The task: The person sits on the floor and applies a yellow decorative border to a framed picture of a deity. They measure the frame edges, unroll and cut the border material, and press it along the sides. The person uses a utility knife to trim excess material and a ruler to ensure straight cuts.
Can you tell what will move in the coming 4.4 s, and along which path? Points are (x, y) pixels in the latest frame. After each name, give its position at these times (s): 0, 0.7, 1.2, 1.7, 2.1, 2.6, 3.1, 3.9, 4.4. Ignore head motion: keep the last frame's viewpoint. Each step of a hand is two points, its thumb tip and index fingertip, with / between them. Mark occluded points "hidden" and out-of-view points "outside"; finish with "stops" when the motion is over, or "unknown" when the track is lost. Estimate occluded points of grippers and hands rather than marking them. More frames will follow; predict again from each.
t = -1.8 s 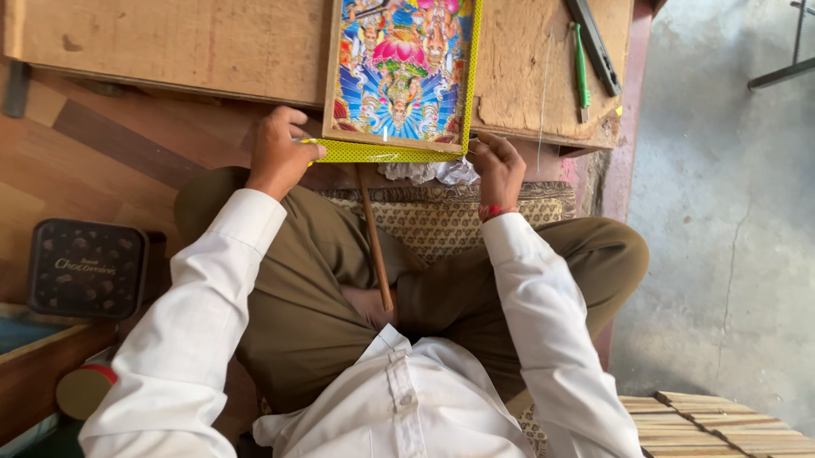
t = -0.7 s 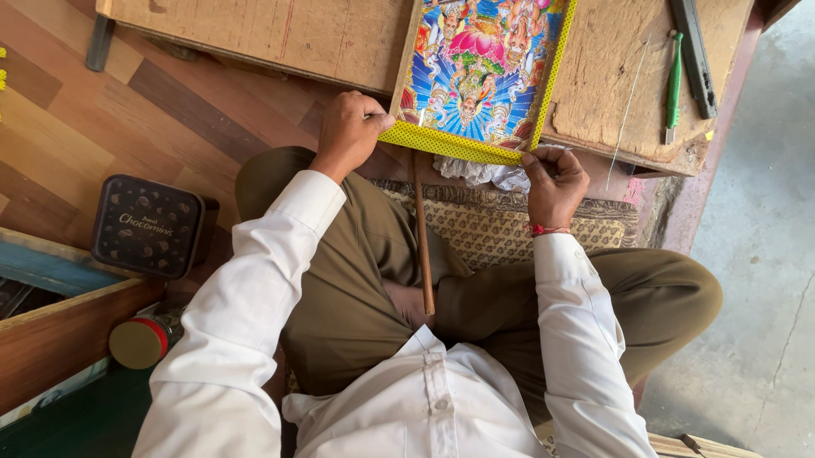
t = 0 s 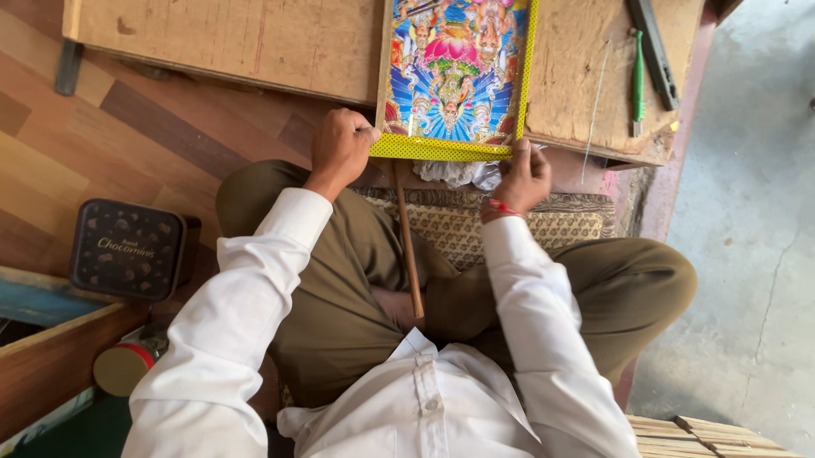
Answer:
yellow dotted border tape roll: (427, 149) (429, 148) (429, 149) (537, 269) (454, 297) (397, 236) (364, 225) (384, 218) (521, 101)
left hand: (377, 129)/(368, 134) (380, 130)/(372, 134) (385, 144)/(377, 128) (533, 335)/(550, 310) (436, 260)/(441, 228) (389, 199)/(384, 166) (317, 220)/(304, 188) (313, 221)/(308, 210) (461, 145)/(455, 129)
right hand: (523, 139)/(525, 143) (406, 139)/(416, 134) (516, 131)/(520, 129) (517, 132)/(520, 131) (538, 148)/(531, 151) (421, 283)/(415, 246) (402, 292)/(407, 264) (494, 219)/(495, 211) (645, 27)/(648, 21)

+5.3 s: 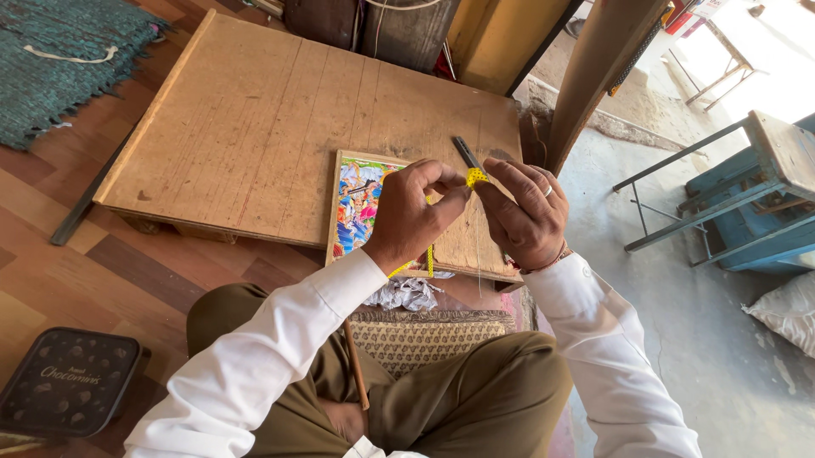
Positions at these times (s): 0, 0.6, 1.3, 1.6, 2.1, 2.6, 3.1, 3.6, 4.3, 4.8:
yellow dotted border tape roll: (472, 179) (459, 240) (442, 254) (470, 233) (505, 193) (453, 270) (480, 237) (466, 262) (458, 263) (455, 205)
left hand: (466, 191)/(461, 187) (478, 201)/(471, 200) (462, 212)/(451, 208) (496, 185)/(491, 190) (491, 190)/(482, 193) (488, 212)/(480, 213) (477, 231)/(472, 217) (479, 244)/(477, 237) (462, 238)/(450, 243) (438, 211)/(429, 216)
right hand: (483, 191)/(480, 184) (488, 208)/(488, 201) (486, 228)/(483, 224) (504, 211)/(527, 190) (492, 222)/(496, 217) (501, 222)/(498, 225) (490, 247)/(491, 247) (510, 247)/(505, 245) (493, 251)/(491, 247) (454, 245)/(452, 238)

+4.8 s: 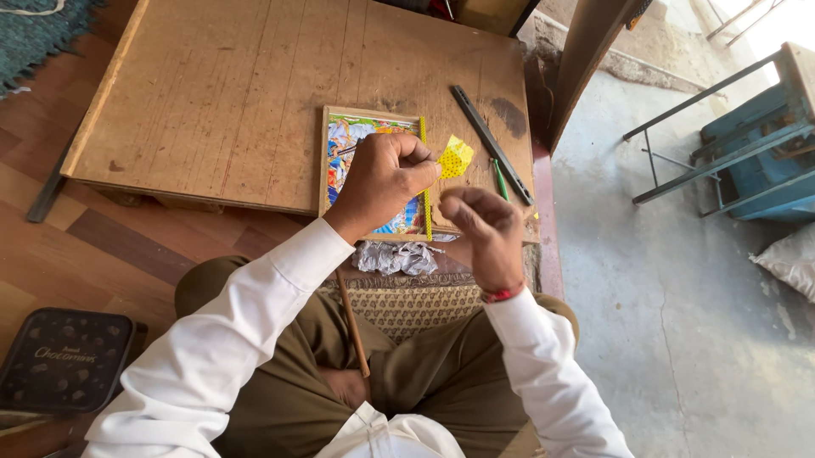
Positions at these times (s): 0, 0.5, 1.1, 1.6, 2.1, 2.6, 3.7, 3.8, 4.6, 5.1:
yellow dotted border tape roll: (452, 160) (442, 211) (444, 220) (449, 230) (445, 234) (456, 225) (440, 233) (439, 232) (473, 226) (468, 240)
left hand: (434, 168)/(424, 174) (446, 180)/(444, 181) (438, 186)/(433, 192) (450, 211)/(454, 210) (442, 220)/(445, 222) (446, 215)/(448, 217) (441, 207)/(439, 211) (443, 206)/(442, 210) (455, 229)/(461, 234) (460, 241)/(458, 239)
right hand: (452, 206)/(450, 197) (464, 192)/(462, 196) (473, 219)/(474, 219) (481, 211)/(478, 212) (477, 228)/(476, 227) (488, 225)/(485, 224) (474, 227)/(472, 223) (477, 226)/(475, 224) (500, 228)/(499, 230) (503, 236)/(502, 236)

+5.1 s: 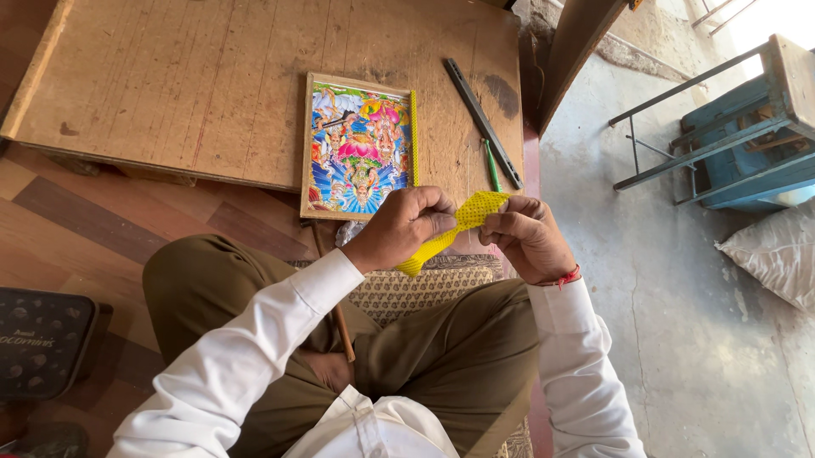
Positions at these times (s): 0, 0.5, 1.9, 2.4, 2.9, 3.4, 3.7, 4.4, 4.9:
yellow dotted border tape roll: (458, 223) (447, 216) (453, 221) (451, 225) (447, 219) (450, 205) (453, 210) (441, 224) (445, 222)
left hand: (451, 223)/(449, 221) (443, 205)/(442, 209) (445, 214)/(447, 216) (443, 217)/(436, 220) (445, 204)/(438, 207) (444, 205)/(437, 206) (442, 208)/(436, 210) (433, 237)/(437, 229) (436, 226)/(442, 225)
right hand: (495, 219)/(494, 219) (473, 227)/(467, 212) (483, 218)/(483, 218) (485, 225)/(479, 224) (494, 211)/(473, 217) (462, 218)/(460, 212) (463, 221)/(461, 219) (474, 215)/(468, 217) (476, 223)/(471, 228)

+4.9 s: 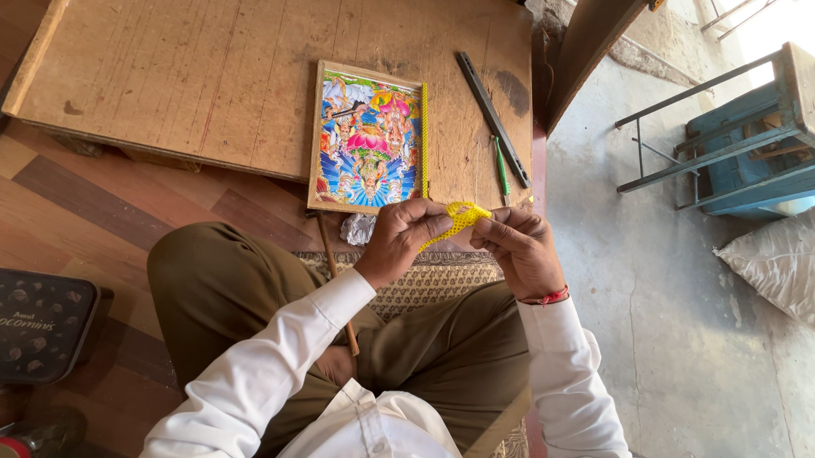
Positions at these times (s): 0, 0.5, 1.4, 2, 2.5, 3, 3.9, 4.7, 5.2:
yellow dotted border tape roll: (456, 219) (452, 227) (436, 205) (435, 227) (438, 222) (432, 207) (402, 188) (381, 158) (430, 191)
left hand: (447, 222)/(453, 222) (451, 217)/(455, 220) (428, 198)/(430, 201) (428, 206)/(429, 212) (433, 208)/(436, 206) (430, 198)/(429, 198) (402, 158)/(417, 152) (371, 145)/(396, 140) (418, 178)/(454, 174)
right hand: (487, 221)/(482, 225) (496, 221)/(489, 224) (433, 214)/(448, 206) (450, 233)/(450, 229) (465, 218)/(453, 214) (466, 209)/(452, 208) (432, 211)/(451, 184) (469, 154)/(471, 150) (533, 144)/(509, 114)

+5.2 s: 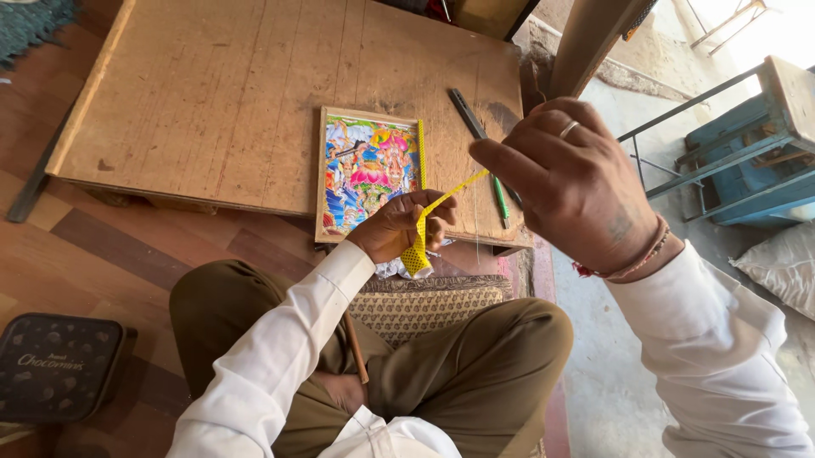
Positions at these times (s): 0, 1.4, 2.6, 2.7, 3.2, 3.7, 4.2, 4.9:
yellow dotted border tape roll: (424, 219) (453, 224) (411, 251) (410, 252) (412, 252) (429, 239) (412, 253) (415, 254)
left hand: (415, 207)/(450, 202) (466, 214)/(466, 197) (370, 268)/(365, 266) (371, 269)/(366, 267) (378, 267)/(373, 262) (416, 251)/(411, 248) (416, 232)/(415, 236) (417, 257)/(412, 227)
right hand: (509, 171)/(482, 147) (491, 194)/(491, 186) (447, 213)/(441, 201) (444, 218)/(434, 204) (442, 220)/(435, 204) (439, 238)/(439, 240) (417, 263)/(420, 256) (440, 270)/(437, 249)

